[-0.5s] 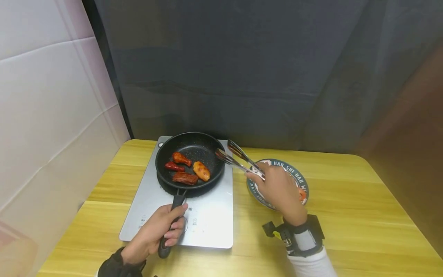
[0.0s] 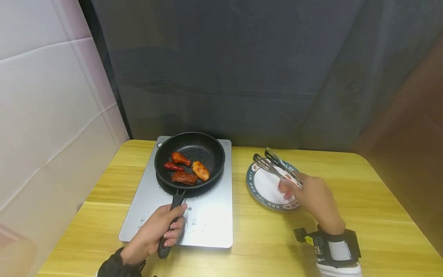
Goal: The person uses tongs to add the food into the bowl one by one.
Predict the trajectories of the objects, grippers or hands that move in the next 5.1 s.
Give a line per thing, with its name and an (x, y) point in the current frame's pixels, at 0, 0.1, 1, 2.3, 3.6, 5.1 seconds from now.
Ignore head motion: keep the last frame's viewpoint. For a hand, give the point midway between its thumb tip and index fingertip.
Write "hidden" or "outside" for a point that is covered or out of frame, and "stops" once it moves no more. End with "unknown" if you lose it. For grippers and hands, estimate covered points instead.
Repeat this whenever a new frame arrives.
metal tongs: (279, 169) (286, 172) (300, 188) (289, 186) (239, 157) (206, 153)
orange chicken wing: (284, 185) (284, 185) (284, 185) (272, 177) (218, 153) (191, 152)
right hand: (293, 183) (298, 185) (317, 206) (305, 196) (257, 169) (221, 161)

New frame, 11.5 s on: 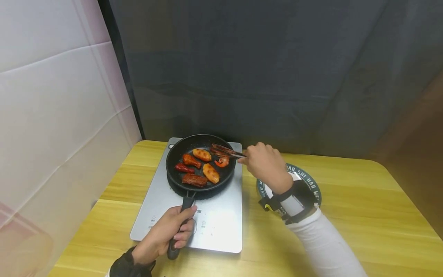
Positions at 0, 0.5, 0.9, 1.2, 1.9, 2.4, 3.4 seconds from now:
metal tongs: (230, 152) (227, 155) (227, 155) (231, 147) (279, 161) (299, 183) (314, 204)
right hand: (249, 164) (244, 164) (244, 165) (246, 156) (294, 173) (318, 194) (333, 217)

